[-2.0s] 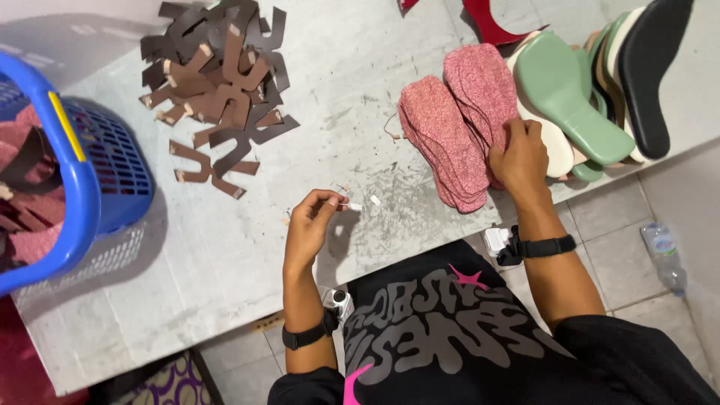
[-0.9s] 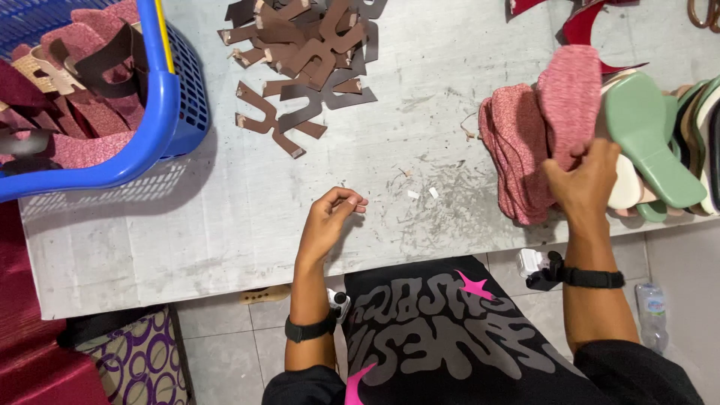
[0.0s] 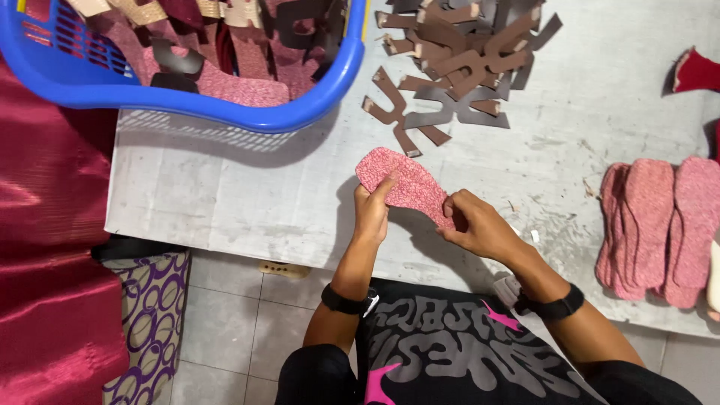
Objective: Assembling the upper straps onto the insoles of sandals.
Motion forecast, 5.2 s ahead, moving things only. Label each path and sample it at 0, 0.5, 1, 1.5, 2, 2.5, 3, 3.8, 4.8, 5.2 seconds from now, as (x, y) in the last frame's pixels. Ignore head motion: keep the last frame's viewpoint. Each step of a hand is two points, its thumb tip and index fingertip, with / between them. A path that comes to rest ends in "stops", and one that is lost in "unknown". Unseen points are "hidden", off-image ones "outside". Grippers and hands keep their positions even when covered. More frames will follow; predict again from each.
pink speckled insole: (409, 189) (419, 172) (426, 180) (404, 172) (405, 174) (444, 198) (490, 229) (547, 253) (595, 258) (581, 274)
dark brown H-shaped strap: hidden hidden hidden outside outside (569, 105) (587, 170) (677, 236) (630, 212) (643, 258)
left hand: (393, 176)/(395, 166) (409, 154)/(412, 146) (414, 154)/(417, 144) (396, 154)/(398, 145) (398, 152)/(401, 142) (441, 175)/(445, 165) (495, 211)/(498, 199) (548, 239)/(547, 217) (600, 233)/(603, 226) (579, 246)/(567, 264)
right hand: (439, 234)/(452, 218) (449, 184)/(452, 180) (488, 7)/outside outside outside (587, 85)/(537, 85) (560, 177)/(589, 171) (709, 228)/(709, 219) (651, 225)/(647, 225) outside

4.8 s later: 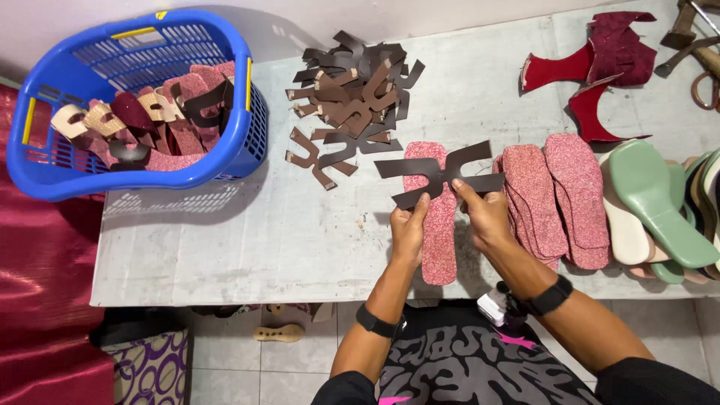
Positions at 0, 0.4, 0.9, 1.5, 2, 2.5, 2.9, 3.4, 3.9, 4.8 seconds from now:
pink speckled insole: (435, 216) (430, 231) (435, 257) (434, 270) (430, 278) (416, 285) (413, 272) (388, 242) (334, 207) (301, 202)
dark brown H-shaped strap: (442, 175) (447, 199) (445, 219) (439, 231) (430, 237) (413, 248) (410, 234) (380, 218) (331, 218) (303, 216)
left hand: (426, 196)/(431, 191) (417, 210)/(419, 228) (432, 247)/(433, 239) (431, 262)/(433, 252) (387, 256)/(367, 234) (392, 247)/(381, 229) (390, 234)/(385, 217) (362, 220)/(356, 207) (318, 209)/(314, 203) (293, 204)/(289, 200)
right hand: (461, 180)/(464, 182) (490, 173)/(496, 146) (453, 221)/(461, 200) (441, 233)/(446, 223) (432, 241)/(440, 234) (411, 247)/(418, 240) (406, 235)/(413, 226) (396, 189)/(403, 171) (352, 190)/(356, 167) (316, 202)/(308, 193)

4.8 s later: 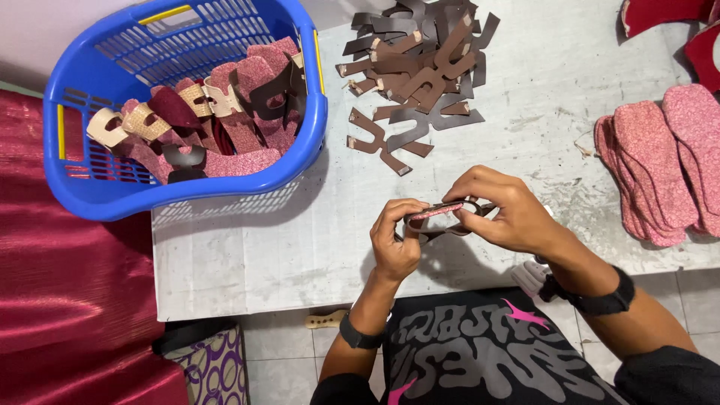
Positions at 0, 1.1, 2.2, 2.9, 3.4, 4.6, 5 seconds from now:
pink speckled insole: (436, 211) (442, 252) (461, 240) (460, 243) (460, 250) (517, 259) (542, 271)
dark brown H-shaped strap: (441, 228) (460, 226) (477, 213) (473, 217) (470, 225) (520, 233) (529, 246)
left hand: (421, 212)/(418, 208) (443, 205)/(445, 193) (452, 229)/(448, 192) (456, 221)/(457, 211) (457, 228)/(455, 228) (471, 212)/(492, 215) (517, 207)/(518, 220)
right hand: (461, 212)/(448, 201) (466, 208)/(466, 208) (492, 184)/(485, 183) (482, 193)/(480, 197) (482, 204)/(477, 205) (528, 207)/(524, 209) (532, 223)/(523, 220)

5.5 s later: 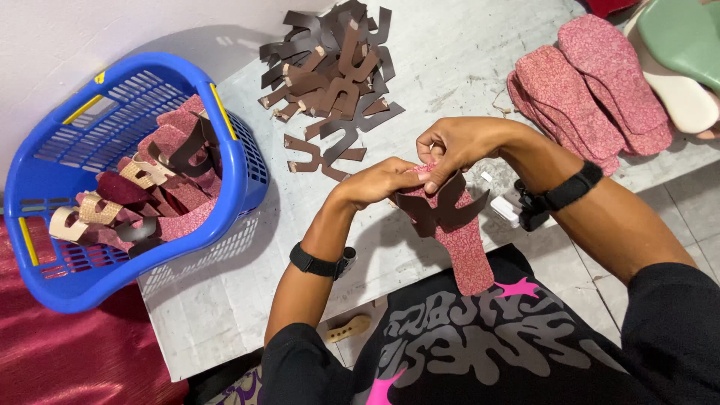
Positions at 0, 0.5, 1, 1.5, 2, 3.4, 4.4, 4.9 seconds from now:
pink speckled insole: (456, 231) (420, 221) (413, 228) (416, 230) (421, 227) (450, 223) (570, 191) (562, 187)
dark brown H-shaped strap: (436, 209) (389, 202) (386, 207) (387, 207) (386, 204) (415, 213) (518, 187) (515, 184)
left hand: (425, 175)/(429, 195) (370, 180)/(382, 192) (369, 189)/(381, 198) (368, 190)/(382, 200) (366, 188)/(384, 189) (406, 205)/(414, 206) (501, 185)/(507, 186) (502, 179)/(506, 168)
right hand: (432, 193)/(443, 166) (434, 209)/(430, 183) (416, 212)/(404, 190) (420, 205)/(408, 187) (417, 199)/(410, 190) (433, 200)/(440, 212) (543, 170)/(539, 173) (529, 175)/(529, 180)

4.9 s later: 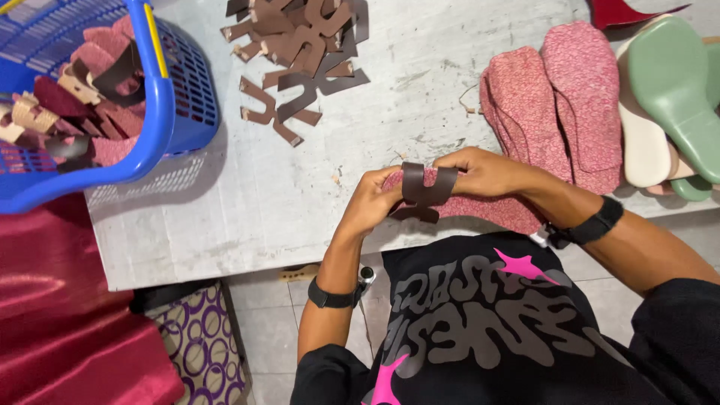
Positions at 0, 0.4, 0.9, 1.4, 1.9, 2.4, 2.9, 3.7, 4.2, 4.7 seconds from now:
pink speckled insole: (467, 206) (464, 205) (470, 209) (473, 208) (473, 210) (444, 212) (360, 208) (166, 177) (60, 167) (64, 160)
dark brown H-shaped strap: (424, 194) (427, 192) (435, 194) (441, 196) (438, 201) (419, 207) (331, 203) (123, 178) outside outside
left hand: (412, 186)/(421, 174) (414, 183)/(420, 176) (420, 186)/(422, 173) (427, 186)/(425, 182) (423, 199)/(422, 189) (394, 209)/(390, 201) (304, 214)/(304, 207) (98, 186)/(99, 178) outside/(1, 147) outside
right hand: (437, 188)/(441, 191) (440, 200)/(435, 195) (448, 203)/(445, 203) (454, 200)/(453, 202) (456, 205)/(461, 205) (435, 207)/(440, 208) (355, 206)/(358, 207) (178, 155)/(172, 151) outside/(21, 139) (12, 124)/(20, 133)

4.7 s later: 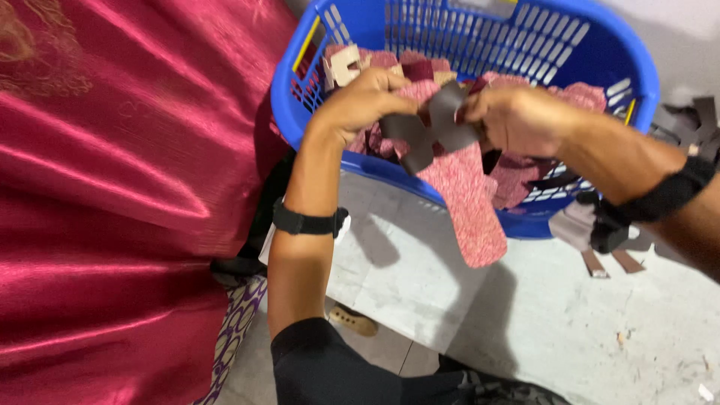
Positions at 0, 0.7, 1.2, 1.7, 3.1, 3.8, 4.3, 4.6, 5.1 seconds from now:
pink speckled insole: (456, 174) (420, 110) (359, 79) (352, 86) (345, 97) hidden hidden hidden hidden
dark brown H-shaped strap: (432, 127) (397, 57) (346, 32) (345, 58) (336, 69) hidden hidden hidden hidden
left hand: (415, 110)/(422, 106) (325, 45)/(349, 58) (292, 125)/(302, 120) (301, 128)/(313, 127) (439, 239)/(452, 234) outside outside outside outside
right hand: (473, 113)/(454, 119) (424, 60)/(421, 68) (377, 25)/(378, 26) (360, 61)/(372, 57) (697, 192)/(667, 178) outside outside outside outside

